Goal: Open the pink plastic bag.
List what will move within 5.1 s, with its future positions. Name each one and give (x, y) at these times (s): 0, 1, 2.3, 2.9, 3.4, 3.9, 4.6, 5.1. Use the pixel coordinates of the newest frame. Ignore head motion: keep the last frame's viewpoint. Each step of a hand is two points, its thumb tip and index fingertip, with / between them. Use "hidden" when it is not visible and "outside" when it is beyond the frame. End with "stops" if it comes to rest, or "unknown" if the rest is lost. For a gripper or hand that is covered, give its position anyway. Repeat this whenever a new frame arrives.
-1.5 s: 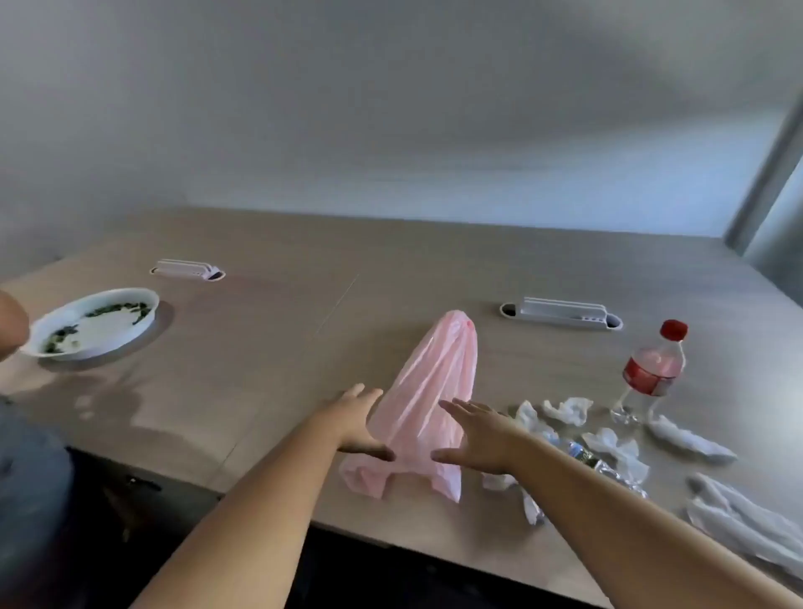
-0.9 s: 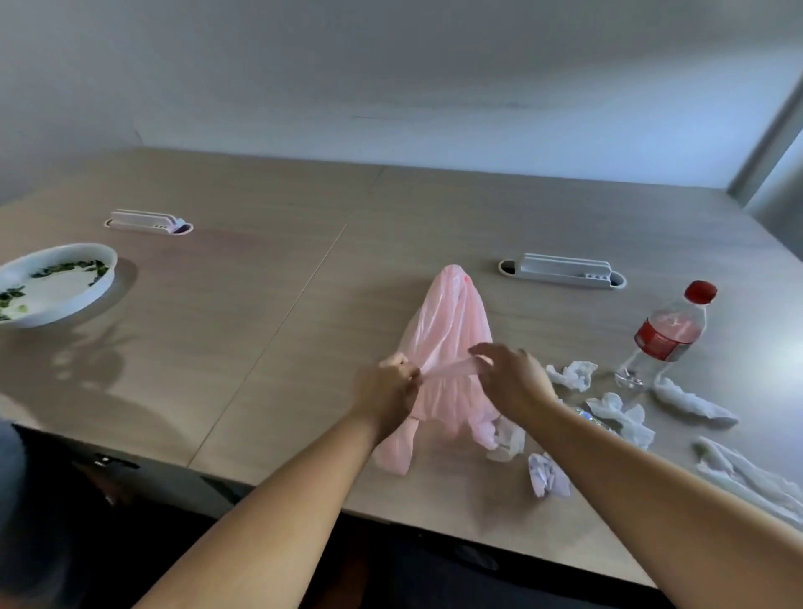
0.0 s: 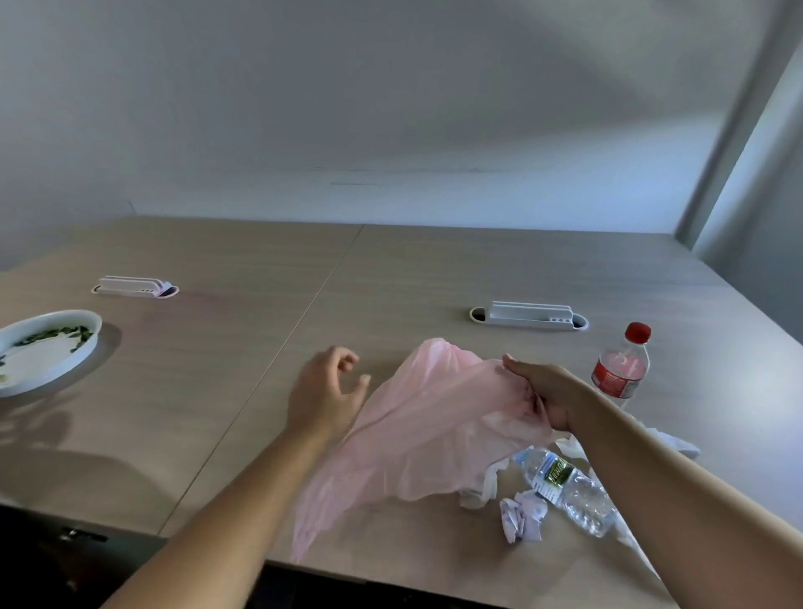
pink plastic bag: (420, 429) (422, 427) (498, 428) (488, 465) (493, 437) (476, 418) (486, 475) (472, 455)
left hand: (368, 378)/(356, 371) (368, 331)/(367, 336) (394, 305)/(390, 305) (462, 430)/(450, 360) (446, 321)/(442, 320) (395, 350)/(395, 353) (451, 368)/(457, 365) (437, 365)/(442, 349)
right hand: (496, 358)/(494, 380) (539, 346)/(519, 349) (560, 366)/(550, 373) (523, 353)/(518, 360) (539, 423)/(577, 341) (586, 335)/(569, 349) (517, 344)/(524, 367) (557, 388)/(558, 405)

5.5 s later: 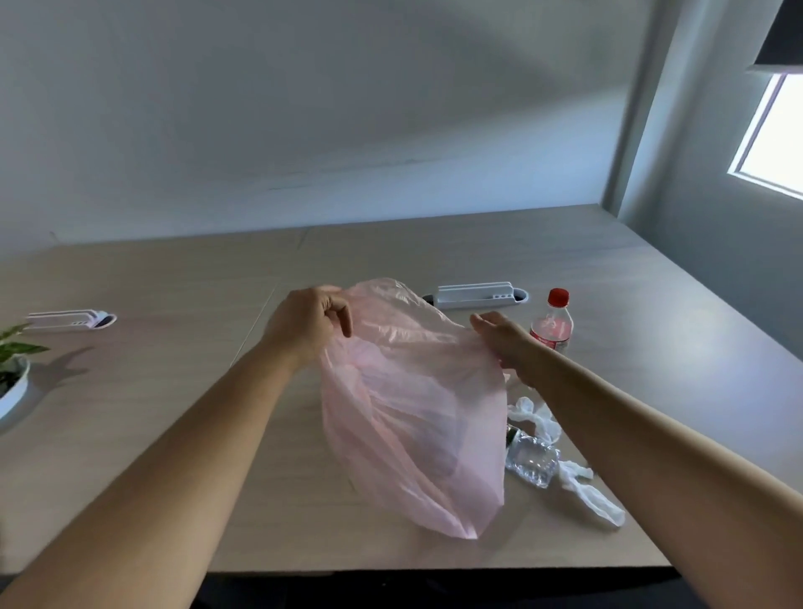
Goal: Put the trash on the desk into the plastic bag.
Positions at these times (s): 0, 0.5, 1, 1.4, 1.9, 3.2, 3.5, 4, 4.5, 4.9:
pink plastic bag: (417, 408) (382, 427) (401, 401) (408, 423) (402, 408) (398, 419) (399, 418) (395, 428) (395, 426) (403, 439)
clear water bottle with dark label: (529, 457) (501, 442) (488, 345) (417, 412) (422, 418) stops
Coca-Cola bottle with red cap: (550, 329) (550, 329) (550, 329) (550, 329) (538, 334) (409, 448) stops
crumpled paper ball: (493, 472) (493, 472) (493, 472) (493, 472) (493, 472) (493, 472) (493, 472) (468, 384) (405, 487) (405, 487)
long twisted white tissue: (591, 493) (591, 493) (591, 493) (591, 493) (591, 493) (591, 493) (591, 493) (591, 493) (591, 493) (588, 511)
left hand: (321, 321)/(352, 334) (358, 353)/(361, 305) (385, 337)/(366, 289) (389, 377)/(393, 335) (405, 356)/(400, 306) (403, 362)/(396, 314) (398, 371)/(389, 325) (400, 392)/(393, 343) (402, 389)/(397, 339) (415, 400)/(412, 351)
right hand: (471, 316)/(468, 333) (520, 486)/(515, 424) (513, 382)/(495, 342) (429, 447)/(440, 404) (507, 292)/(507, 279) (418, 429)/(419, 424) (489, 464)/(479, 430) (443, 397)/(449, 394) (535, 451)/(518, 415) (560, 476)/(550, 482)

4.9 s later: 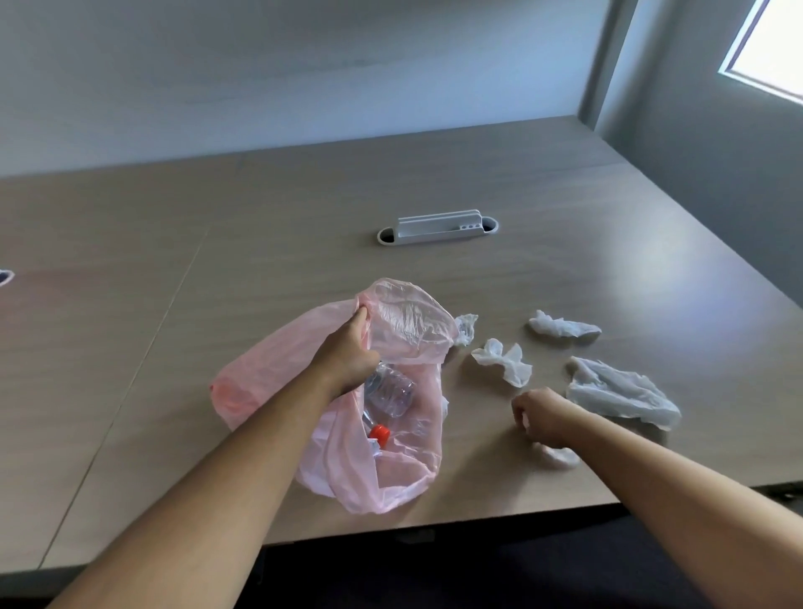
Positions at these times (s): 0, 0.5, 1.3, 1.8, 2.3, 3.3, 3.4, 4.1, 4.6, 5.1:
pink plastic bag: (358, 399) (346, 388) (349, 394) (346, 390) (325, 387) (306, 385) (308, 382) (341, 369) (439, 352) (411, 360)
long twisted white tissue: (556, 452) (467, 407) hidden hidden hidden hidden hidden hidden hidden hidden
bow-shaped crumpled tissue: (503, 360) (503, 360) (474, 347) (422, 338) hidden hidden hidden hidden hidden hidden
small crumpled tissue: (464, 329) (464, 329) (464, 329) (421, 314) hidden hidden hidden hidden hidden hidden
crumpled white tissue wad: (427, 365) (427, 365) (427, 365) (427, 365) (427, 365) (395, 317) (364, 336) hidden hidden hidden
large flat white wipe: (621, 393) (621, 393) (621, 393) (621, 393) (621, 393) (621, 393) (621, 393) (621, 393) (617, 381) (612, 290)
short rolled white tissue: (562, 326) (562, 326) (562, 326) (562, 326) (562, 326) (562, 326) (562, 326) (562, 326) (562, 326) (540, 321)
left hand: (370, 355)/(364, 299) (342, 348)/(327, 296) (328, 362)/(318, 312) (337, 350)/(320, 298) (259, 342)/(226, 291) (285, 351)/(255, 298) (294, 346)/(267, 289) (423, 319)/(404, 262) (481, 278)/(467, 222) (431, 299)/(413, 253)
right hand: (529, 420)/(518, 425) (400, 393)/(388, 374) (474, 360)/(447, 342) (427, 325)/(415, 325) (416, 313)/(394, 319) (415, 301)/(405, 308) (377, 321)/(364, 326) (540, 352)/(517, 336) (597, 402)/(595, 368) (554, 310)/(548, 308)

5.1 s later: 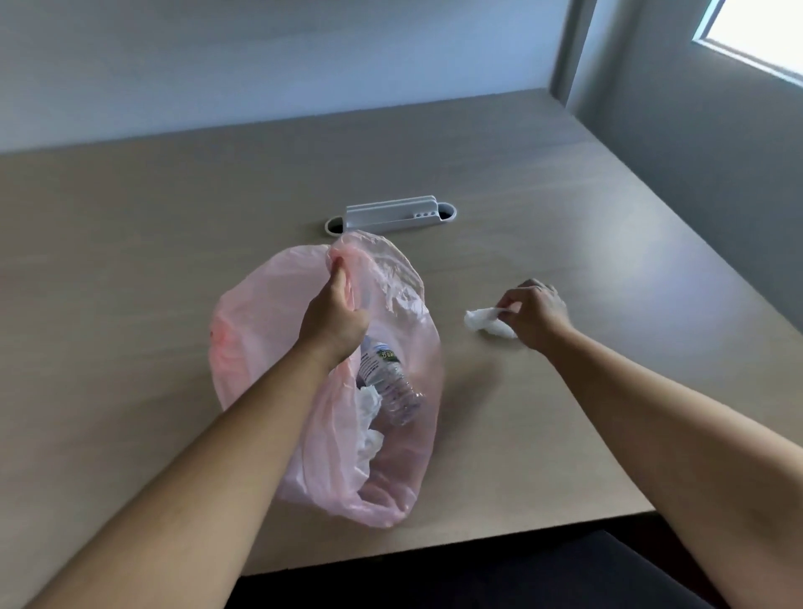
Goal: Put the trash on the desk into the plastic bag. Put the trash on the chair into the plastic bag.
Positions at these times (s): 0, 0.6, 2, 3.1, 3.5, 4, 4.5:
pink plastic bag: (336, 377) (330, 382) (298, 328) (423, 368) stops
large flat white wipe: (547, 299) (468, 299) hidden hidden hidden hidden hidden
short rolled white tissue: (491, 321) (455, 307) hidden hidden hidden hidden hidden
black mesh office chair: (514, 575) (514, 575) (514, 575) (514, 575) (514, 575) (415, 605) outside
left hand: (356, 307)/(338, 254) (335, 304)/(315, 255) (155, 316)/(120, 235) (316, 401)/(314, 296) (323, 447)/(332, 338) outside outside
right hand: (501, 311)/(496, 308) (475, 298)/(467, 306) (417, 181)/(411, 227) (559, 291)/(587, 281) (564, 365)/(618, 328) (458, 606)/(464, 604) outside

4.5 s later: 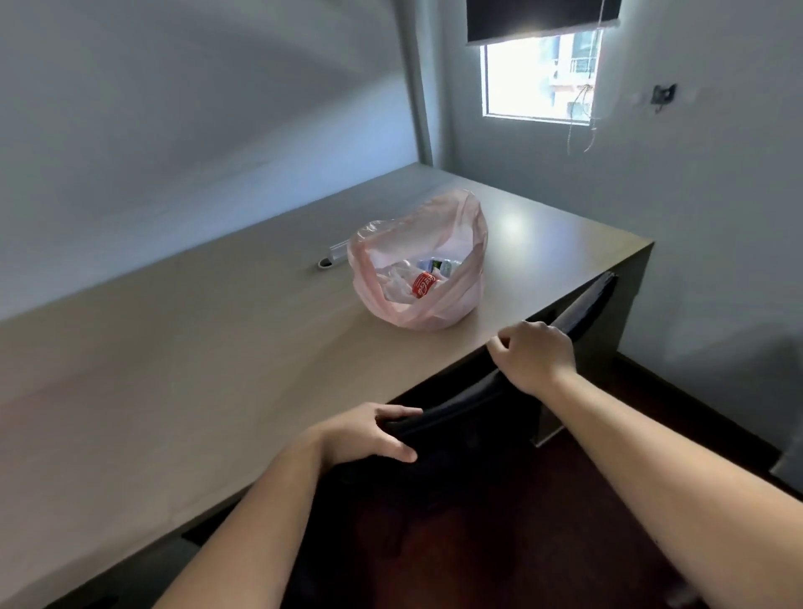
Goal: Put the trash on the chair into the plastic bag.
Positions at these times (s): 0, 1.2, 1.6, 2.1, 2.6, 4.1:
black mesh office chair: (483, 414) (649, 427) (663, 447) stops
bunch of white tissues: hidden (558, 485) (558, 485) (558, 485) (557, 502) (430, 273)
oblong white wipe: hidden hidden (625, 569) (599, 579) (576, 477) (426, 250)
left hand: (411, 464)/(426, 420) outside (577, 513)/(571, 475) (541, 489)/(545, 430) (557, 519)/(544, 505) (406, 277)/(397, 258)
right hand: (496, 336)/(512, 359) outside/(778, 395) (615, 435)/(604, 431) (582, 545)/(596, 509) (580, 482)/(574, 474) (432, 267)/(429, 245)

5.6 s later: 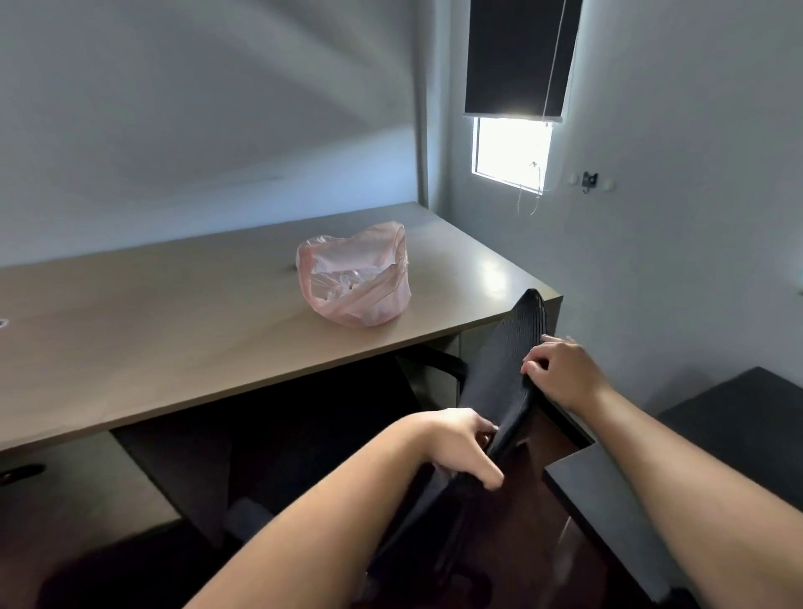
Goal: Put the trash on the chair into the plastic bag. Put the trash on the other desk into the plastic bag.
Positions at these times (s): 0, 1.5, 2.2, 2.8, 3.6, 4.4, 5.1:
pink plastic bag: (355, 276) (355, 276) (355, 282) (371, 248) (708, 268) outside outside
black mesh office chair: (470, 433) (364, 382) (421, 322) (421, 322) hidden hidden hidden
left hand: (496, 479)/(504, 430) (299, 327)/(277, 345) (336, 268)/(325, 260) (326, 227)/(328, 207) (633, 215)/(668, 177) outside outside
right hand: (529, 365)/(523, 377) (393, 301)/(405, 313) (384, 244)/(382, 247) (410, 222)/(412, 206) outside outside outside

